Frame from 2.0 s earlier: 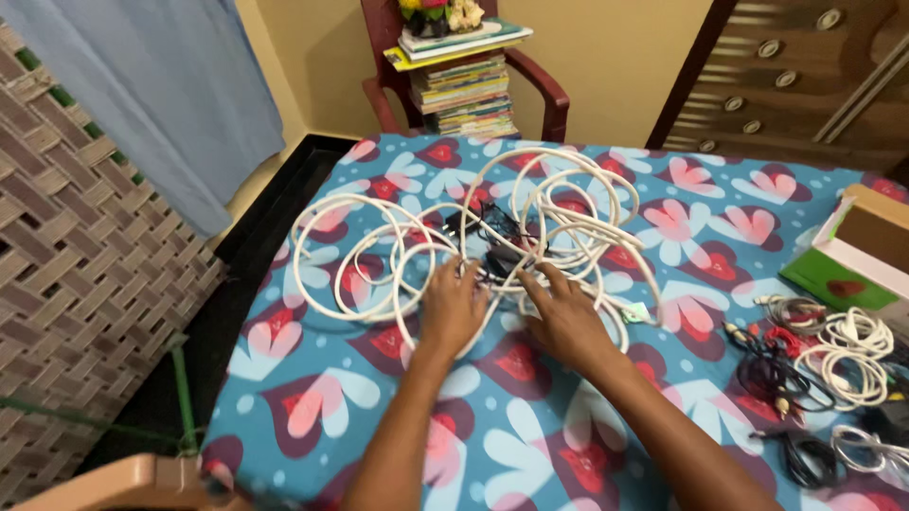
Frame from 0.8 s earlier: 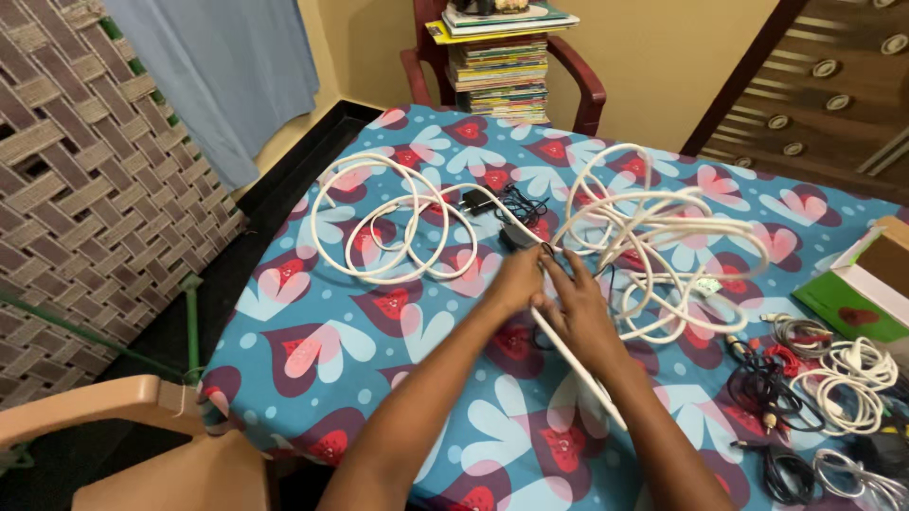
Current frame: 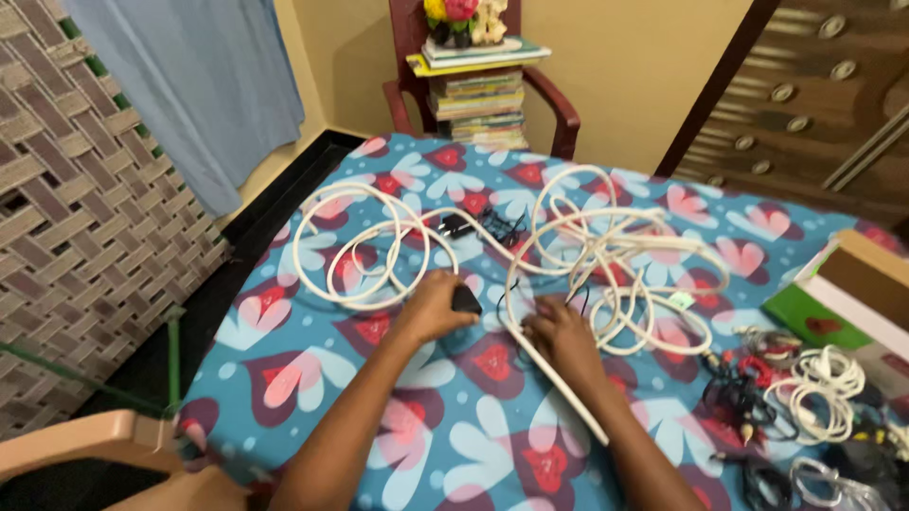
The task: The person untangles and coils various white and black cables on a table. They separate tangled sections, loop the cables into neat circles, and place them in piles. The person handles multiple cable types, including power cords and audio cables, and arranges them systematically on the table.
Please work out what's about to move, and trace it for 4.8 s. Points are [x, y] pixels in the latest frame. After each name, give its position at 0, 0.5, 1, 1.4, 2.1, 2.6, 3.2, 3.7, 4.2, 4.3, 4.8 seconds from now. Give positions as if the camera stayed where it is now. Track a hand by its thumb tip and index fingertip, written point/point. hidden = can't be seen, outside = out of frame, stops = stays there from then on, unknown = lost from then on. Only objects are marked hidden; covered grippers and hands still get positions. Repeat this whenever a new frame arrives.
black charger adapter: [464, 299] [481, 354] [473, 342] stops
thin black charging cable: [551, 301] [560, 351] [634, 359] [663, 378] [742, 446] [771, 446] [731, 438] [676, 396] [855, 470] [832, 439] [844, 447]
left hand: [472, 324]/[460, 292] [479, 380]/[476, 331] [573, 377]/[594, 311] [632, 320]/[634, 333] [419, 220]/[442, 211] [626, 353]/[646, 337] [610, 349]/[622, 354] [600, 300]/[612, 294] [621, 392]/[636, 403] [620, 356]/[644, 365] [623, 375]/[627, 384]
right hand: [527, 333]/[527, 320] [599, 314]/[602, 291] [644, 283]/[649, 284] [670, 293]/[671, 290] [726, 328]/[714, 344] [677, 330]/[661, 319] [650, 348]/[648, 344] [582, 394]/[579, 378] [676, 338]/[671, 327] [621, 350]/[618, 340] [681, 353]/[688, 342]

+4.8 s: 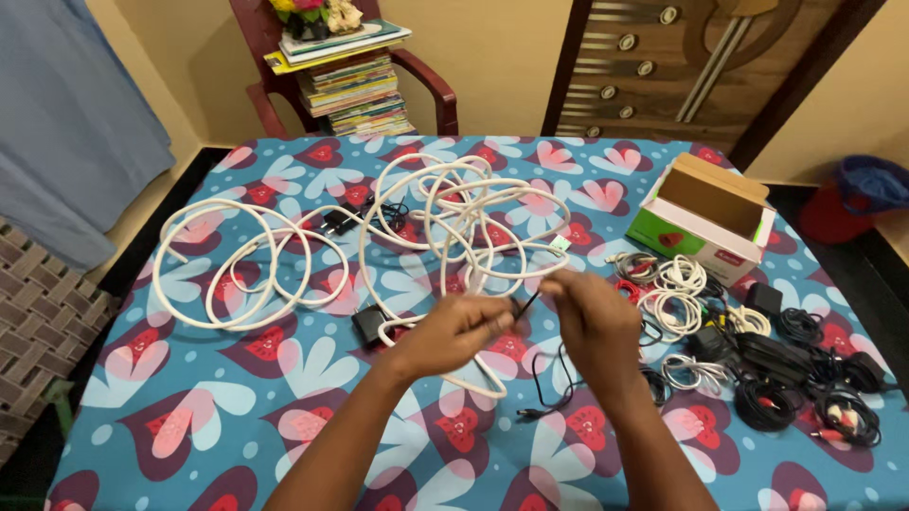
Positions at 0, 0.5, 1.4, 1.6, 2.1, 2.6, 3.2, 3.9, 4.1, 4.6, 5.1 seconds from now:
thin black charging cable: [523, 309] [441, 250] [476, 276] [510, 306] [485, 282] [469, 254] [480, 269] [520, 300] [523, 307] [535, 312] [507, 290]
left hand: [507, 321]/[514, 329] [443, 239]/[451, 231] [474, 276]/[480, 273] [497, 321]/[509, 333] [490, 289]/[494, 289] [459, 248]/[484, 252] [459, 259]/[484, 276] [501, 286]/[523, 301] [510, 296]/[510, 299] [519, 330]/[525, 296] [497, 278]/[497, 260]
right hand: [551, 290]/[554, 279] [502, 346]/[502, 340] [530, 316]/[524, 308] [552, 265]/[549, 260] [517, 334]/[512, 320] [496, 344]/[495, 330] [501, 312]/[498, 301] [500, 322]/[518, 278] [505, 318]/[516, 290] [539, 306]/[542, 289] [507, 314]/[520, 270]

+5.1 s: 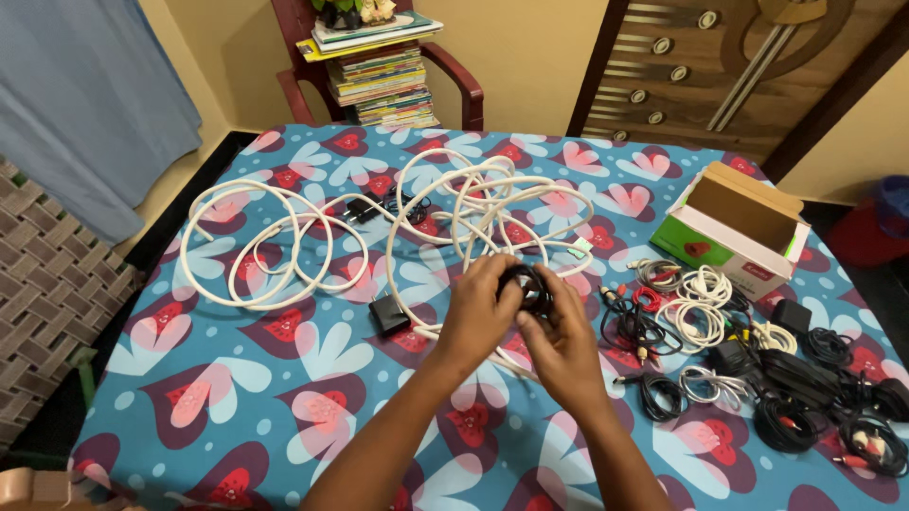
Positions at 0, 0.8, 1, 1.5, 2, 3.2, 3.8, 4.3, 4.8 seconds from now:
thin black charging cable: [524, 288] [530, 297] [520, 287] [525, 293] [524, 292] [626, 307] [614, 254] [629, 248] [609, 269]
left hand: [515, 276]/[516, 257] [527, 293]/[533, 292] [511, 270]/[518, 292] [510, 274]/[515, 293] [512, 274]/[524, 289] [629, 295]/[627, 285] [604, 261]/[603, 256] [614, 242]/[627, 235] [381, 173]/[381, 174]
right hand: [523, 313]/[538, 269] [538, 311]/[528, 293] [551, 302]/[547, 295] [595, 286]/[599, 278] [542, 310]/[526, 290] [623, 319]/[648, 275] [627, 260]/[626, 249] [645, 247]/[630, 234] [437, 229]/[416, 212]

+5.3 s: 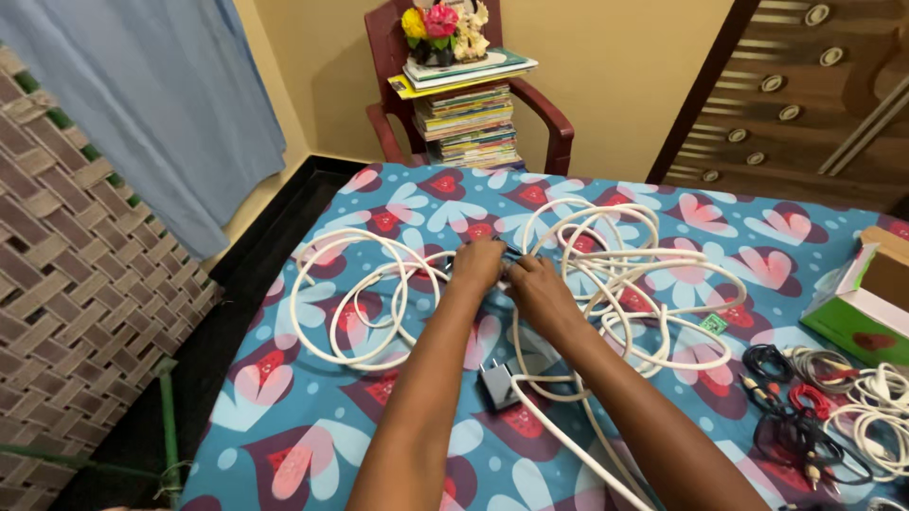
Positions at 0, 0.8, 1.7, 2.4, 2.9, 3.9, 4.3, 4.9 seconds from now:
long thick white cable: [554, 291] [582, 276] [620, 311] stops
black wired earphones: [507, 263] [586, 270] [778, 417] [709, 387] [633, 395] [679, 451] [674, 448] [653, 395]
left hand: [502, 262]/[502, 252] [579, 252]/[582, 254] [770, 382]/[776, 349] [648, 363]/[642, 347] [655, 368]/[626, 351] [699, 387]/[691, 369] [666, 369]/[654, 360] [606, 321]/[615, 322]
right hand: [508, 291]/[514, 285] [610, 263]/[601, 239] [850, 375]/[806, 367] outside [656, 434]/[633, 420] [714, 392]/[694, 402] [736, 395]/[705, 401] [859, 390]/[835, 378]

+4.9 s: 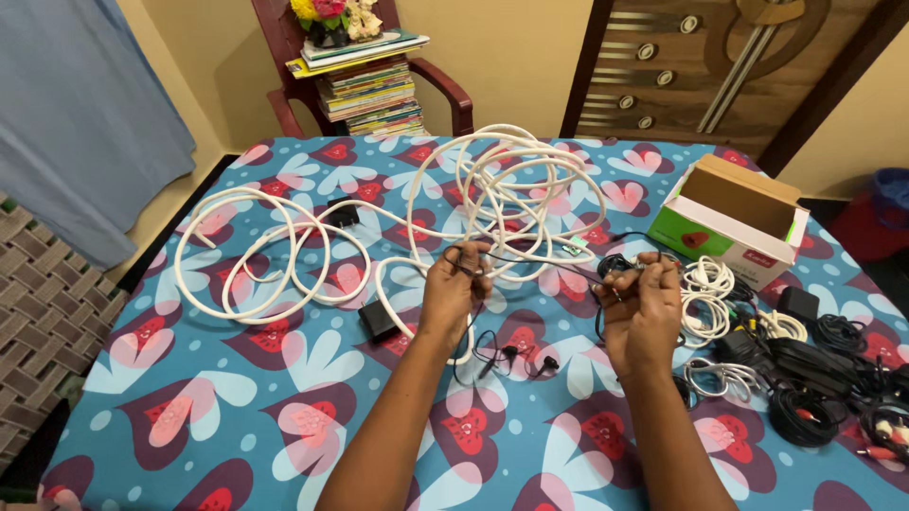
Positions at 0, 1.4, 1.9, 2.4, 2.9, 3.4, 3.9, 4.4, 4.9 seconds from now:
black wired earphones: [518, 305] [521, 329] [522, 337] [538, 339] [524, 339] [532, 342] [569, 308] [488, 305] [520, 312]
left hand: [473, 247]/[485, 250] [523, 283]/[525, 270] [528, 283]/[503, 265] [543, 296]/[543, 303] [523, 276]/[517, 288] [522, 279]/[526, 257] [446, 250]/[421, 218] [402, 236]/[396, 221] [582, 339]/[577, 326]
right hand: [660, 267]/[645, 261] [537, 298]/[541, 280] [547, 293]/[538, 291] [557, 284]/[559, 279] [536, 299]/[541, 287] [584, 282]/[585, 273] [694, 279]/[706, 260] [659, 265]/[637, 290] [602, 274]/[591, 295]

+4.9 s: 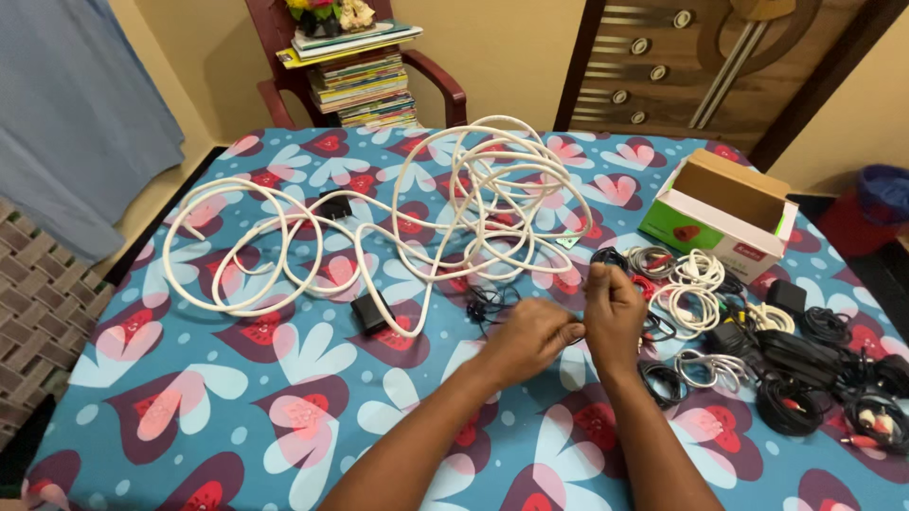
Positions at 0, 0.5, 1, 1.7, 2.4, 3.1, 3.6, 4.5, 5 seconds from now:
black wired earphones: [518, 307] [488, 291] [553, 337] [484, 310] [489, 311] [521, 324] [492, 266] [506, 275] [501, 236]
left hand: [580, 332]/[575, 320] [437, 239]/[449, 229] [543, 320]/[555, 322] [479, 235]/[482, 225] [463, 240]/[488, 239] [514, 311]/[514, 320] [484, 254]/[483, 248] [493, 286]/[485, 291] [475, 223]/[500, 225]
right hand: [600, 268]/[589, 289] [525, 329]/[514, 318] [586, 278]/[584, 272] [505, 335]/[498, 317] [521, 305]/[512, 295] [560, 281]/[556, 276] [555, 292]/[548, 280] [573, 289]/[562, 299] [529, 299]/[523, 305]

